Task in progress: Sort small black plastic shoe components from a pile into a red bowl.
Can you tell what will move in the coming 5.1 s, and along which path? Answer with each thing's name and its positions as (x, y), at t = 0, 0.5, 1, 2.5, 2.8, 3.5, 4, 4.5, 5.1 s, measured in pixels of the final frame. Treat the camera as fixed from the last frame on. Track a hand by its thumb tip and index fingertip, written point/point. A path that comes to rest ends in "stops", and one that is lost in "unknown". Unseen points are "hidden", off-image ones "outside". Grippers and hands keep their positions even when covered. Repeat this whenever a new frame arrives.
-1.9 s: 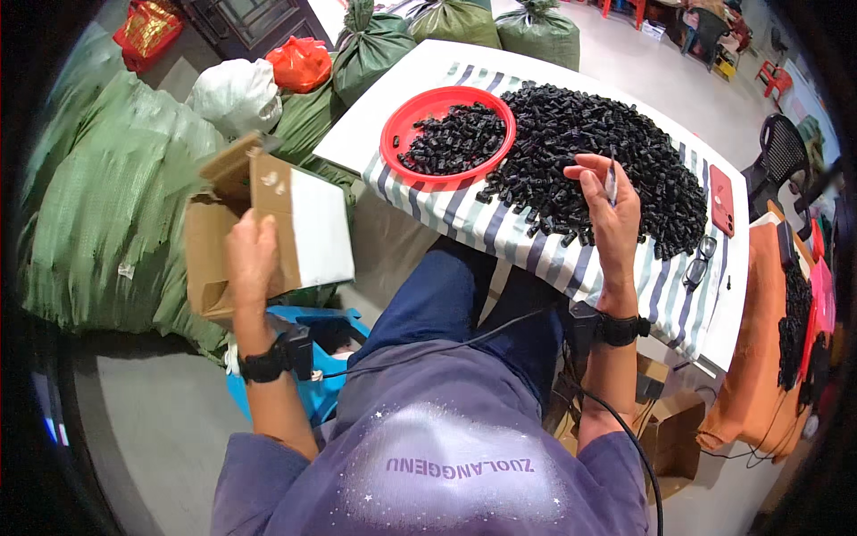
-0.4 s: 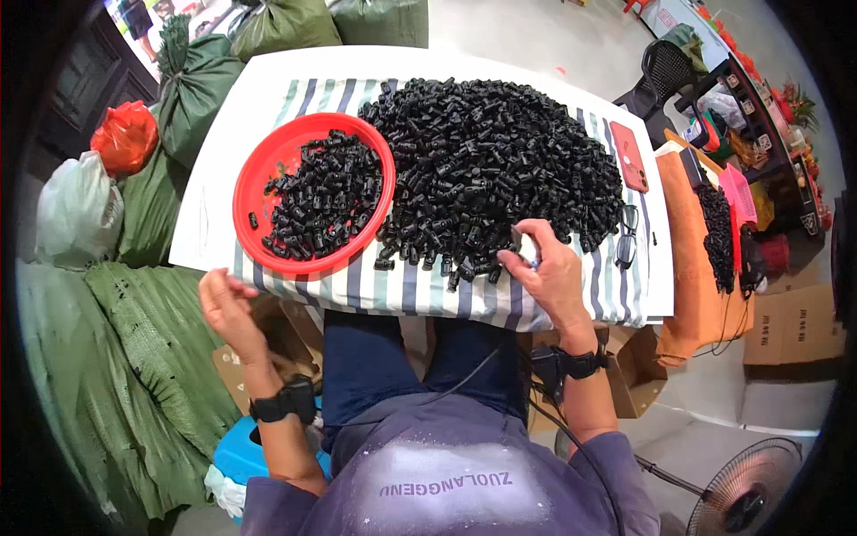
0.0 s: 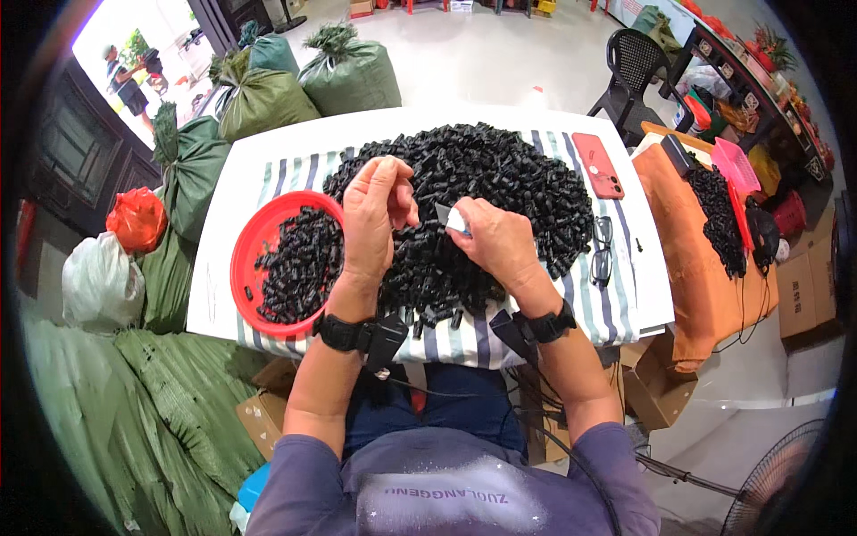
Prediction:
small knife with white wrapped handle: (455, 220) (478, 179) (480, 185) (439, 194) (436, 197) (443, 198) (473, 182) (446, 206) (488, 176)
small black plastic component: hidden (446, 175) (448, 186) (426, 180) (425, 180) (426, 183) (435, 184) (310, 204) hidden
left hand: (391, 160)/(412, 174) (433, 172)/(448, 191) (436, 180)/(459, 206) (412, 176)/(435, 197) (411, 175)/(434, 197) (413, 173)/(438, 197) (418, 171)/(431, 206) (303, 204)/(318, 205) (430, 162)/(446, 177)
right hand: (460, 227)/(471, 216) (447, 182)/(450, 182) (443, 188)/(449, 186) (422, 208)/(432, 169) (421, 206)/(431, 171) (420, 207)/(430, 176) (445, 181)/(449, 178) (442, 213)/(456, 204) (458, 176)/(458, 175)

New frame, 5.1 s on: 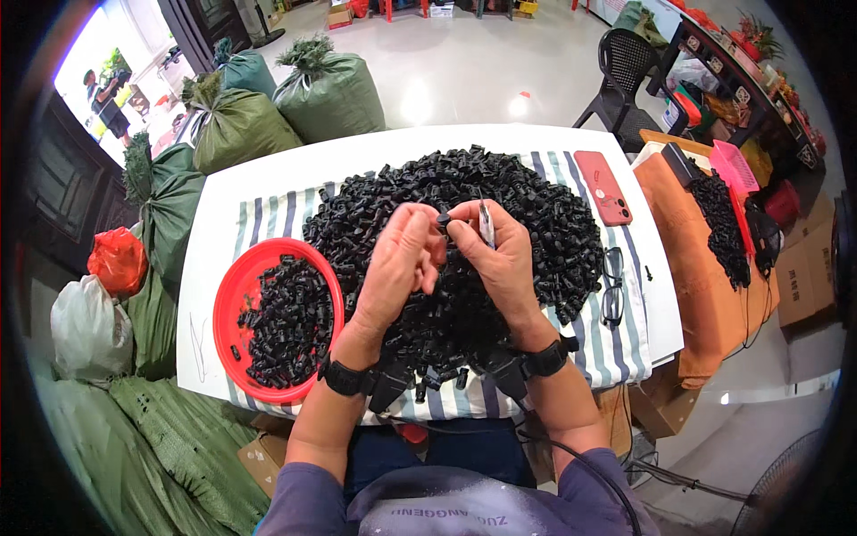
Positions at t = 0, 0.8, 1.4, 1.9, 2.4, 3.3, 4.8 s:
small knife with white wrapped handle: (486, 224) (471, 232) (440, 245) (467, 235) (470, 233) (434, 254) (461, 243)
small black plastic component: (443, 218) (435, 233) (418, 226) (435, 235) (437, 235) hidden hidden
left hand: (415, 213)/(436, 226) (418, 225)/(447, 252) (403, 225)/(432, 246) (413, 226)/(439, 260) (421, 227)/(451, 256) (276, 279)/(289, 278) (409, 226)/(441, 268)
right hand: (450, 226)/(450, 223) (438, 237)/(438, 225) (419, 263)/(426, 212) (431, 248)/(434, 220) (435, 240)/(439, 233) (439, 264)/(442, 247) (428, 252)/(431, 234)

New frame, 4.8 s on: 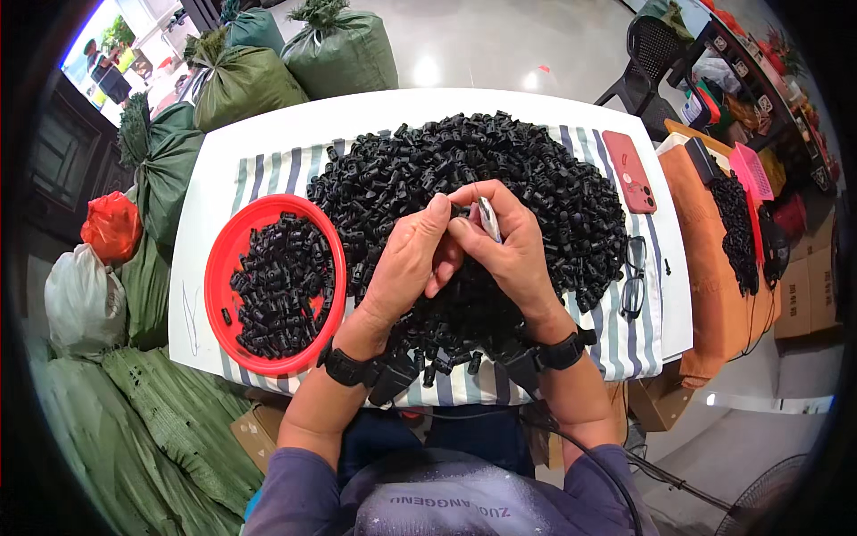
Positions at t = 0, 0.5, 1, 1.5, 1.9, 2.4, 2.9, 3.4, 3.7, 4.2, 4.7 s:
small knife with white wrapped handle: (489, 218) (506, 204) (489, 215) (490, 213) (493, 214) (475, 222) (451, 228) (452, 222) (451, 223) (449, 220) (463, 223)
small black plastic component: (458, 209) (458, 213) (457, 214) (450, 208) (456, 209) (426, 203) (434, 198) stops
left hand: (434, 194)/(465, 244) (427, 195)/(455, 239) (439, 199)/(449, 242) (427, 193)/(450, 239) (434, 195)/(462, 232) (407, 182)/(428, 234) (413, 190)/(439, 222) (417, 191)/(443, 219) (417, 191)/(443, 221) (416, 188)/(436, 228) (419, 188)/(442, 223)
right hand: (452, 225)/(456, 206) (476, 207)/(468, 204) (460, 221)/(462, 217) (457, 218)/(456, 198) (455, 219)/(454, 200) (448, 234)/(457, 185) (431, 243)/(442, 179) (433, 237)/(445, 188) (433, 238)/(448, 188) (442, 227)/(446, 188) (440, 231)/(444, 193)

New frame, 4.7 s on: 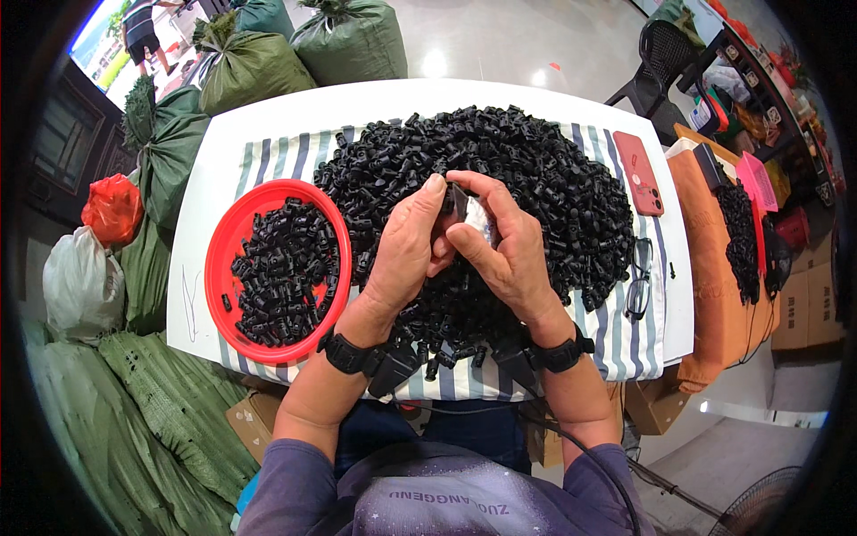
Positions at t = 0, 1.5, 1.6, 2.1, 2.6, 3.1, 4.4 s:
small knife with white wrapped handle: (475, 216) (361, 350) (355, 352) (405, 275) (494, 207) (507, 194) (514, 198)
small black plastic component: (449, 192) (236, 211) hidden hidden hidden hidden hidden
small black plastic component: hidden (353, 316) (349, 315) (379, 271) (456, 200) (469, 195) (471, 205)
left hand: (431, 178)/(454, 215) (227, 209)/(242, 201) (228, 216)/(242, 204) (220, 240)/(239, 249) (436, 196)/(461, 234) (453, 182)/(473, 231) (454, 194)/(484, 218)
right hand: (452, 223)/(457, 185) (381, 341)/(371, 333) (373, 338)/(367, 333) (391, 294)/(389, 267) (458, 213)/(452, 198) (471, 195)/(472, 194) (483, 206)/(474, 190)

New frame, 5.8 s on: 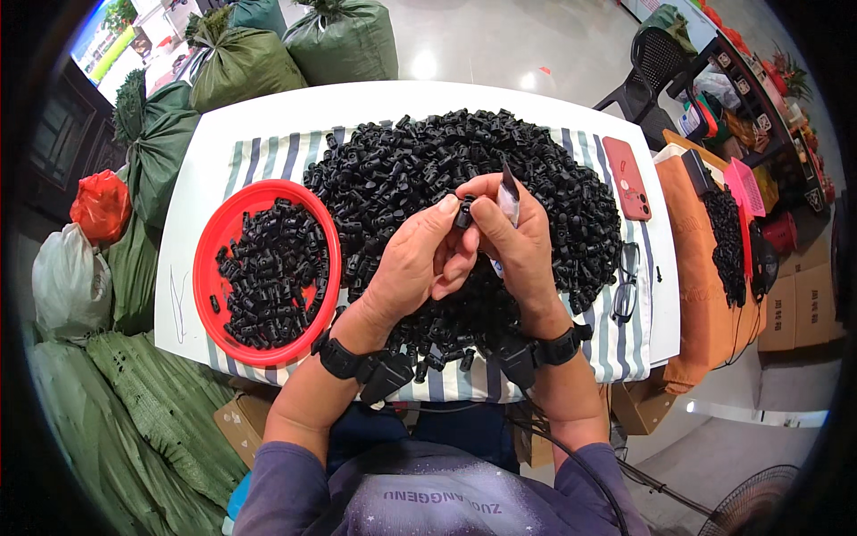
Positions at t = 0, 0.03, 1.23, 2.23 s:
small knife with white wrapped handle: (509, 200) (509, 200) (457, 224) (485, 204)
small black plastic component: (463, 213) (463, 213) (442, 193) (365, 167)
left hand: (443, 194)/(468, 245) (443, 194)/(468, 245) (419, 185)/(446, 204) (350, 163)/(380, 180)
right hand: (483, 198)/(466, 196) (482, 198)/(466, 195) (436, 239)/(451, 176) (471, 212)/(482, 196)

